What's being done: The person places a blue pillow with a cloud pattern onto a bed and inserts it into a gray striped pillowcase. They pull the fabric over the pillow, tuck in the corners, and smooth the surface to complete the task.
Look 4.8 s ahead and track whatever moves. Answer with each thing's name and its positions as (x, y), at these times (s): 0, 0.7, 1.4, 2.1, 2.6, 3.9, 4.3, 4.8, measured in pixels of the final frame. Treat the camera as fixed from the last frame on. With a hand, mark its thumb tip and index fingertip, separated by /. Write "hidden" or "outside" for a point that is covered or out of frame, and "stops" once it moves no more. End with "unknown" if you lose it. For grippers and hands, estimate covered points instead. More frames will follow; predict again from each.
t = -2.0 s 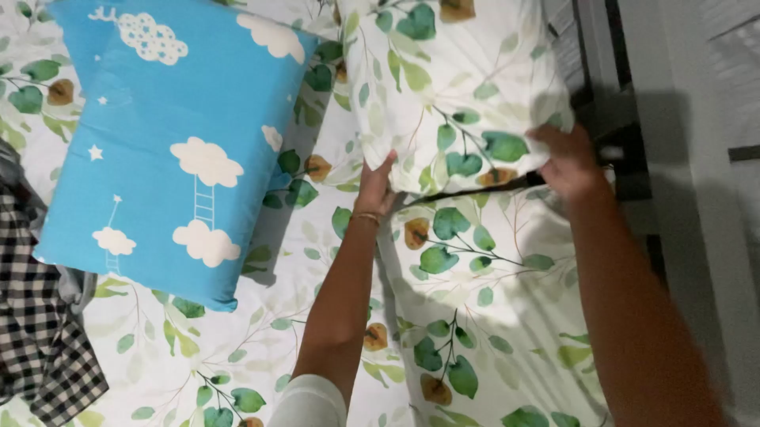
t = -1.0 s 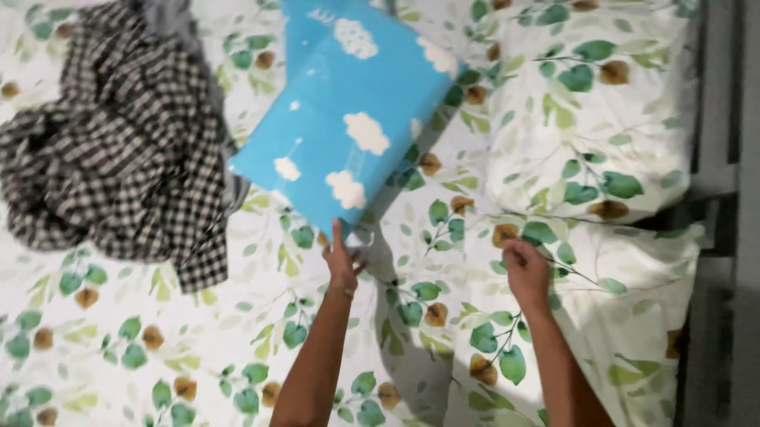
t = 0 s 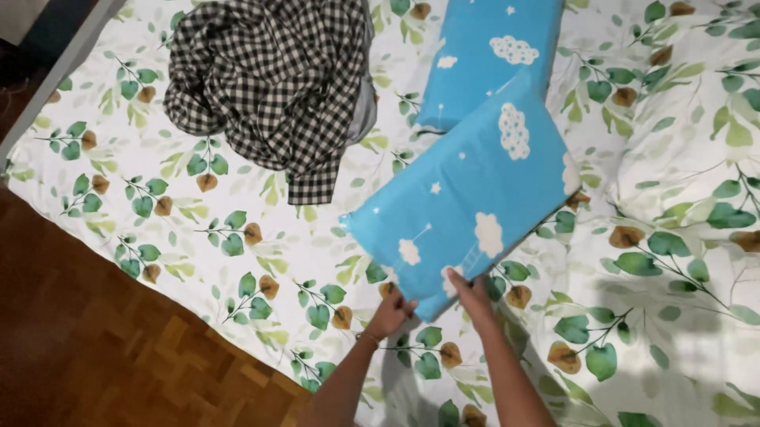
blue cloud-pattern pillow: (465, 199) (439, 195) (437, 190) (386, 254) (261, 231) outside stops
gray striped pillowcase: (363, 113) (363, 113) (352, 112) (291, 252) (312, 347) (284, 323) (275, 283) (275, 291)
left hand: (416, 304)/(408, 310) (352, 183)/(351, 172) (334, 162)/(336, 132) (304, 301)/(315, 295) (335, 414)/(348, 407) (168, 276)/(171, 254) (150, 269)/(158, 245) (178, 230)/(177, 212)
right hand: (446, 269)/(469, 270) (405, 241)/(467, 255) (412, 240)/(475, 252) (416, 280)/(479, 282) (337, 252)/(423, 215) (359, 316)/(370, 287) (430, 239)/(413, 207) (306, 237)/(294, 209)

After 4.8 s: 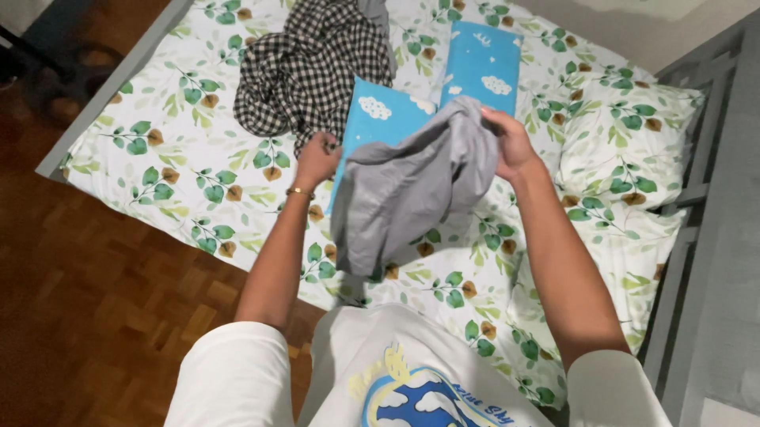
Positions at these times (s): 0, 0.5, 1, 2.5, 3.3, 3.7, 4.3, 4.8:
gray striped pillowcase: (410, 184) (429, 171) (429, 156) (436, 162) (412, 138) outside (387, 85) (382, 121)
left hand: (342, 151)/(334, 143) (424, 144)/(418, 156) (397, 131)/(390, 127) (299, 106)/(301, 106) (288, 43)/(297, 57) outside (314, 142)/(311, 144) (345, 207)/(346, 201)
right hand: (484, 111)/(468, 107) (486, 100)/(490, 97) (509, 87)/(508, 79) (556, 118)/(554, 98) (532, 89)/(543, 62) outside (474, 155)/(476, 146) (438, 215)/(434, 215)

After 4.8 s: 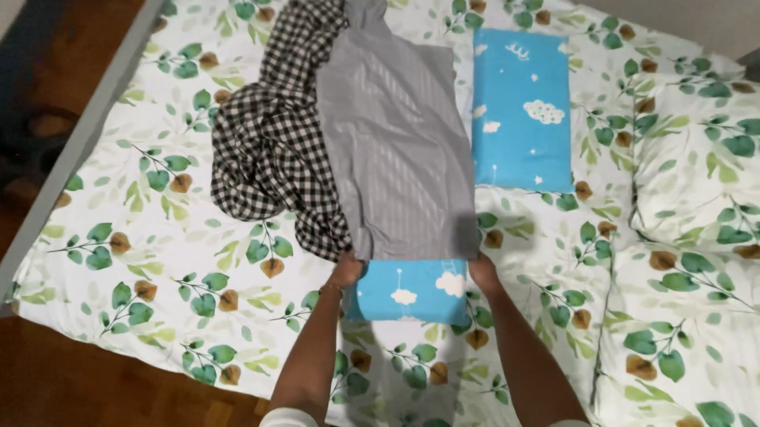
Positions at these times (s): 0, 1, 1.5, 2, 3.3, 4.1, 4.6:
blue cloud-pattern pillow: (407, 279) (414, 407) (412, 382) stops
gray striped pillowcase: (398, 154) (398, 240) (393, 234) (403, 189) (399, 202) (398, 221) (401, 234)
left hand: (363, 264)/(362, 251) (350, 365)/(351, 357) (315, 325)/(312, 317) (310, 148)/(318, 155) (347, 258)/(335, 257) (344, 290)/(341, 293) (353, 300)/(347, 301)
right hand: (468, 258)/(462, 256) (466, 359)/(472, 358) (488, 317)/(478, 314) (524, 164)/(520, 158) (479, 259)/(483, 248) (481, 310)/(478, 301) (491, 318)/(489, 318)

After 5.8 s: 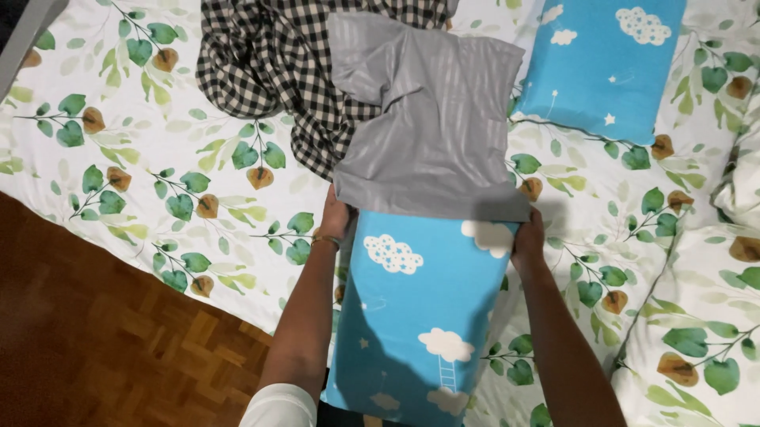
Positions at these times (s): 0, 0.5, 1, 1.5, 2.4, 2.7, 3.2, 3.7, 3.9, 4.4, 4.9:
blue cloud-pattern pillow: (418, 308) (414, 307) (417, 320) (424, 320) (432, 315) (432, 315) (432, 315) (432, 318) (430, 317) stops
gray striped pillowcase: (430, 125) (435, 123) (436, 132) (440, 132) (441, 133) (446, 132) (450, 136) (447, 154) (450, 156) (445, 166) (445, 160)
left hand: (350, 182)/(338, 178) (356, 207)/(357, 199) (360, 217)/(353, 208) (374, 223)/(374, 204) (393, 217)/(396, 203) (402, 234)/(412, 222) (387, 245)/(397, 239) (382, 251)/(392, 243) (375, 279)/(384, 273) (381, 271)/(382, 263) (368, 279)/(368, 275)
right hand: (526, 218)/(524, 203) (524, 231)/(522, 217) (523, 248)/(520, 244) (519, 271)/(513, 267) (528, 248)/(531, 247) (543, 254)/(545, 252) (544, 238)/(540, 228) (526, 282)/(522, 278) (519, 294)/(517, 286) (528, 282)/(529, 270) (509, 306)/(509, 296)

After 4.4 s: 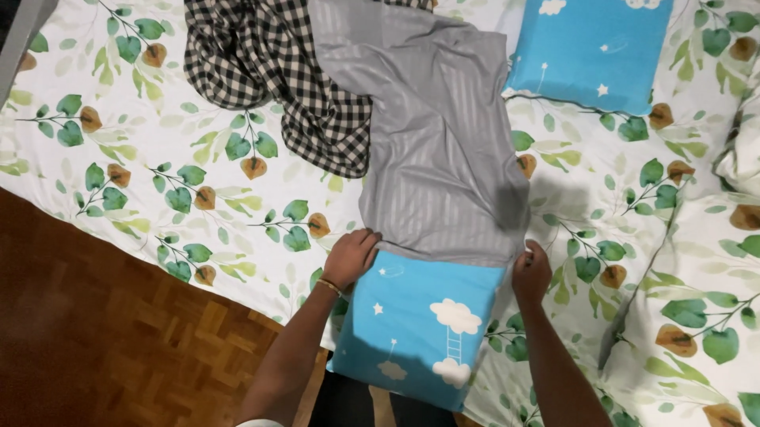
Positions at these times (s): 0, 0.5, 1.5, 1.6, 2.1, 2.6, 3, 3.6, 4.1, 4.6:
blue cloud-pattern pillow: (422, 297) (422, 295) (331, 291) (316, 288) (307, 284) (398, 281) (391, 257) (374, 259) (367, 271) (379, 273)
gray striped pillowcase: (437, 140) (438, 134) (377, 61) (370, 63) (353, 61) (375, 102) (376, 106) (372, 105) (358, 115) (367, 133)
left hand: (376, 248)/(377, 241) (365, 257)/(364, 254) (375, 193)/(336, 149) (358, 191)/(318, 142) (308, 189)/(305, 171) (312, 216)/(309, 217) (287, 211)/(290, 205) (294, 225)/(296, 218) (294, 238)/(289, 218) (300, 266)/(306, 249)
right hand: (527, 254)/(528, 243) (509, 279)/(509, 269) (389, 191)/(394, 168) (382, 183)/(388, 169) (382, 150)/(380, 138) (328, 199)/(332, 189) (393, 223)/(413, 189) (425, 216)/(438, 198) (429, 213)/(420, 209) (450, 236)/(438, 229)

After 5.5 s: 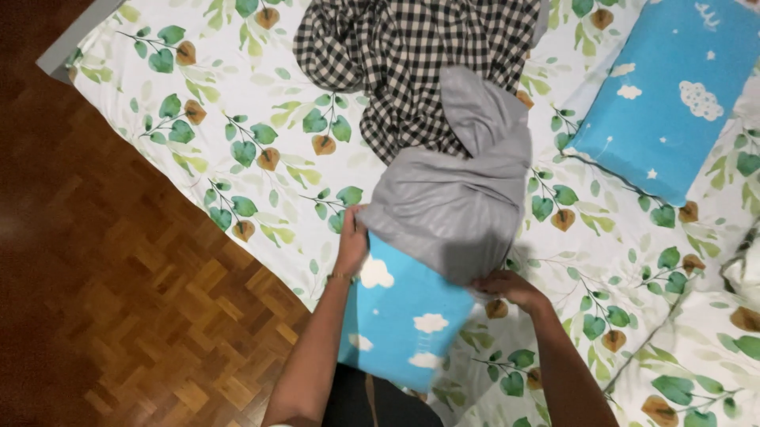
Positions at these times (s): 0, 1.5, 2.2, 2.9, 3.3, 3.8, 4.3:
blue cloud-pattern pillow: (416, 285) (402, 295) (408, 302) (407, 305) (399, 310) (401, 298) (392, 302)
gray striped pillowcase: (457, 190) (445, 205) (452, 214) (445, 219) (437, 223) (437, 215) (430, 214)
left hand: (362, 217)/(368, 209) (349, 221)/(349, 221) (363, 206)/(361, 204) (383, 179)/(387, 186) (356, 228)/(352, 234) (362, 213)/(355, 214) (337, 241)/(341, 240)
right hand: (480, 284)/(485, 290) (477, 292)/(474, 294) (496, 261)/(494, 260) (499, 266)/(499, 263) (487, 276)/(482, 277) (466, 257)/(485, 246) (439, 292)/(439, 294)

